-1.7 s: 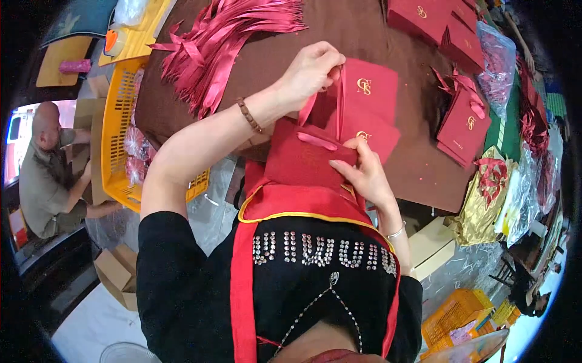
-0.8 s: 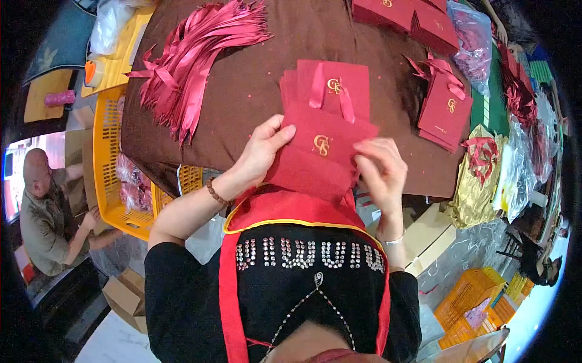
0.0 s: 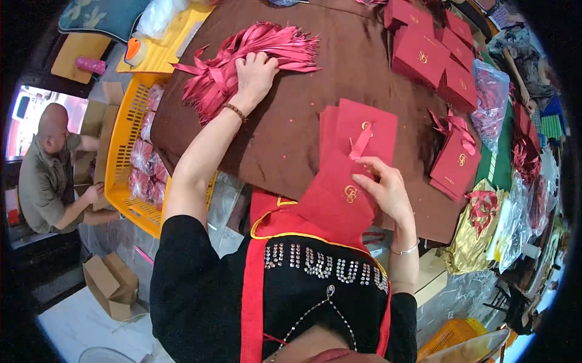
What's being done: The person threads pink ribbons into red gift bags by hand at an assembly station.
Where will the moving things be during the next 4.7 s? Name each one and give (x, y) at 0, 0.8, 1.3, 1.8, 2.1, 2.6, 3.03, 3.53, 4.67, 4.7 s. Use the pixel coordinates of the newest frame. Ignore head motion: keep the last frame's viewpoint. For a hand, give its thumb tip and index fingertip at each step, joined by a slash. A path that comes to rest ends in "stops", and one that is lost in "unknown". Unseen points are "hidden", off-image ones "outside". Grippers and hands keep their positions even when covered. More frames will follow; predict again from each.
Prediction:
red gift bag with gold logo: (340, 195) (347, 198) (349, 198) (348, 198) (347, 200) (348, 202) (346, 207) (335, 211) (342, 201) (343, 201)
pink satin ribbon: hidden (260, 99) (283, 117) (295, 121) (294, 123) (294, 127) (309, 122) (312, 172) stops
left hand: (277, 71)/(275, 65) (303, 106)/(309, 100) (328, 149)/(331, 143) (343, 167)/(346, 163) (343, 169)/(345, 166) (343, 176)/(342, 172) (358, 178)/(353, 173) (341, 178)/(336, 177) (290, 176)/(297, 169) (289, 174)/(296, 167)
right hand: (358, 177)/(364, 161) (362, 175)/(368, 163) (366, 171)/(363, 164) (364, 168)/(359, 163) (361, 169)/(357, 163) (358, 173)/(356, 165) (357, 181)/(357, 168) (347, 191)/(355, 180) (368, 191)/(370, 177) (368, 192)/(370, 178)

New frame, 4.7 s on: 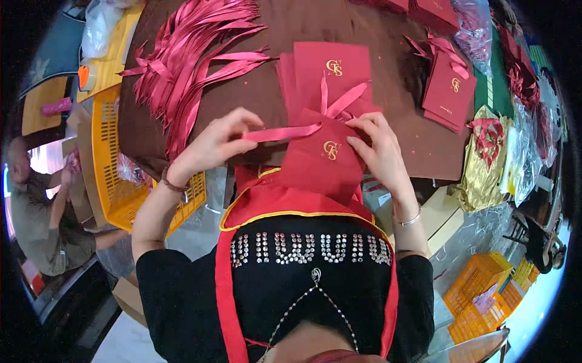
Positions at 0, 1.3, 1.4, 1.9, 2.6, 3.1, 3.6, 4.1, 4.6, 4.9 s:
red gift bag with gold logo: (325, 156) (311, 153) (309, 153) (318, 160) (325, 165) (307, 162) (302, 161) (301, 163) (297, 164) (293, 167)
pink satin ribbon: (280, 134) (273, 106) (282, 114) (262, 140) (264, 141) (290, 166) (276, 177) (285, 170) (292, 170) (291, 160)
left hand: (255, 143)/(262, 132) (219, 121)/(230, 77) (261, 117)/(273, 101) (323, 144)/(321, 140) (328, 139)/(322, 139) (320, 119)/(316, 115) (320, 133)/(312, 139) (320, 117)/(316, 123) (309, 86)/(304, 92) (304, 66)/(296, 67)
right hand: (351, 139)/(350, 123) (350, 131)/(347, 132) (345, 130)/(343, 129) (344, 133)/(341, 131) (344, 134)/(342, 134) (327, 149)/(331, 129) (315, 150)/(328, 134) (326, 145)/(331, 129) (325, 152)/(329, 138) (317, 160)/(325, 139)

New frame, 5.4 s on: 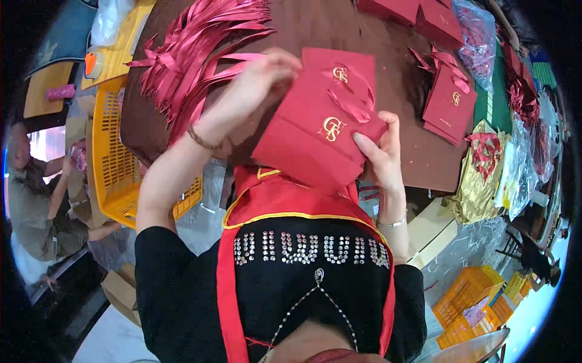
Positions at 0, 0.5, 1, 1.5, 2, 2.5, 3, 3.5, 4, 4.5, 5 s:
red gift bag with gold logo: (318, 136) (316, 111) (411, 105) (450, 109) (436, 138) (430, 138) (441, 139) (451, 97) (455, 123) (433, 114) (452, 94)
red gift bag with gold logo: (359, 127) (359, 127) (359, 127) (327, 97) (330, 94) stops
pink satin ribbon: (350, 107) (371, 99) (423, 72) (461, 92) (449, 120) (444, 120) (454, 119) (461, 80) (461, 78) stops
stack of red gift bags with ribbon handles: (450, 104) (450, 104) (450, 104) (450, 104) (450, 104) (450, 104) (450, 104) (444, 107) (460, 114) (439, 100) (447, 96)
left hand: (290, 72)/(303, 66) (332, 141)/(351, 155) (361, 110)/(359, 73) (338, 133)/(350, 110) (317, 110)/(305, 75) (325, 105)/(318, 72) (423, 127)/(423, 107) (439, 88)/(422, 66) (445, 113)/(447, 60) (411, 103)/(423, 60) (445, 75)/(439, 74)
right hand: (353, 139)/(371, 115) (344, 149)/(368, 114) (430, 133)/(440, 122) (451, 106)/(466, 98) (362, 89)/(373, 72) (391, 146)/(419, 126) (445, 149)/(462, 146) (456, 109)/(463, 105) (459, 134)/(464, 126) (433, 132)/(442, 119) (456, 95)/(452, 88)

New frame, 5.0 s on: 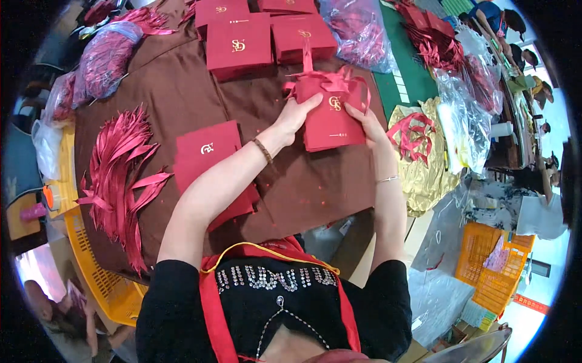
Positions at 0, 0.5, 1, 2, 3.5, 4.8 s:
red gift bag with gold logo: (334, 113) (338, 95) (349, 90) (328, 130) stops
red gift bag with gold logo: (226, 191) (226, 191) (226, 191) (209, 198) (214, 210) (211, 235)
pink satin ribbon: (335, 86) (342, 74) (353, 67) (325, 107) stops
pink satin ribbon: hidden hidden hidden (133, 206) (143, 208) (190, 222)
stack of red gift bags with ribbon handles: (333, 116) (335, 98) (339, 88) (303, 96) stops
left hand: (320, 97)/(319, 95) (249, 160)/(253, 150) (176, 197)/(175, 190) (158, 177)/(158, 170) (196, 187)/(193, 185) (200, 207)/(202, 203)
right hand: (346, 105)/(342, 98) (349, 93)/(350, 87) (371, 82)/(372, 85) (222, 182)/(222, 156) (213, 186)/(209, 175) (214, 215)/(209, 205)

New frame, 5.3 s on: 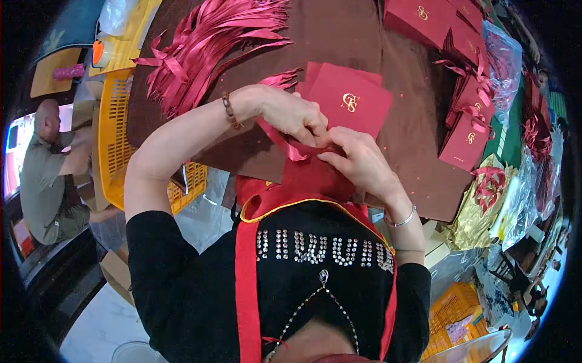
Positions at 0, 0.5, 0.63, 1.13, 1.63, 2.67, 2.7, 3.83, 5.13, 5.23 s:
red gift bag with gold logo: (318, 175) (317, 174) (321, 168) (322, 166) (325, 167) (329, 168) (328, 167) (316, 164) stops
red gift bag with gold logo: (348, 104) (346, 84) (334, 75) stops
pink satin ribbon: (277, 138) (281, 140) (282, 134) (283, 140) (261, 127) (270, 131) (271, 129) (276, 130) (273, 123) (273, 124)
left hand: (309, 149)/(305, 146) (326, 91)/(325, 96) (314, 78)/(318, 75) (250, 140)/(258, 134) (201, 126)/(208, 121) (205, 131)/(208, 122) (208, 125)/(211, 116) (314, 168)/(319, 159) (306, 170)/(313, 156) (301, 174)/(309, 159)
right hand: (323, 156)/(322, 142) (323, 157)/(322, 143) (329, 148)/(328, 133) (349, 164)/(356, 143) (360, 161)/(362, 144) (358, 169)/(363, 156) (359, 168)/(363, 155) (339, 155)/(339, 142) (349, 148)/(343, 142) (347, 150)/(343, 144)

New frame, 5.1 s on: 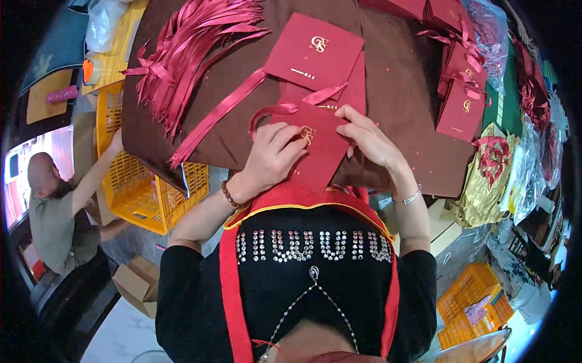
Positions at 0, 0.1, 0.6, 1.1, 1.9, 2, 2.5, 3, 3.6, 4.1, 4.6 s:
red gift bag with gold logo: (307, 145) (308, 145) (309, 152) (309, 154) (309, 158) (304, 163) (330, 142) (322, 168) (307, 170) (298, 174) (300, 174)
pink satin ribbon: (260, 113) (260, 114) (257, 119) (261, 116) (264, 116) (265, 117) (295, 109) (283, 126) (281, 147) (279, 166) (289, 158)
left hand: (299, 155)/(304, 139) (295, 161)/(301, 144) (308, 132)/(309, 111) (316, 133)/(314, 130) (318, 131)/(312, 130) (323, 134)/(317, 131) (355, 133)/(346, 129) (339, 149)/(337, 139) (322, 136)/(320, 128) (313, 138)/(305, 145) (324, 129)/(316, 129)
right hand: (340, 127)/(334, 123) (338, 130)/(334, 125) (330, 137)/(330, 123) (329, 136)/(334, 129) (331, 136)/(336, 125) (333, 134)/(336, 123) (358, 124)/(359, 121) (346, 138)/(344, 131) (333, 148)/(332, 137) (327, 151)/(325, 139) (329, 148)/(330, 136)

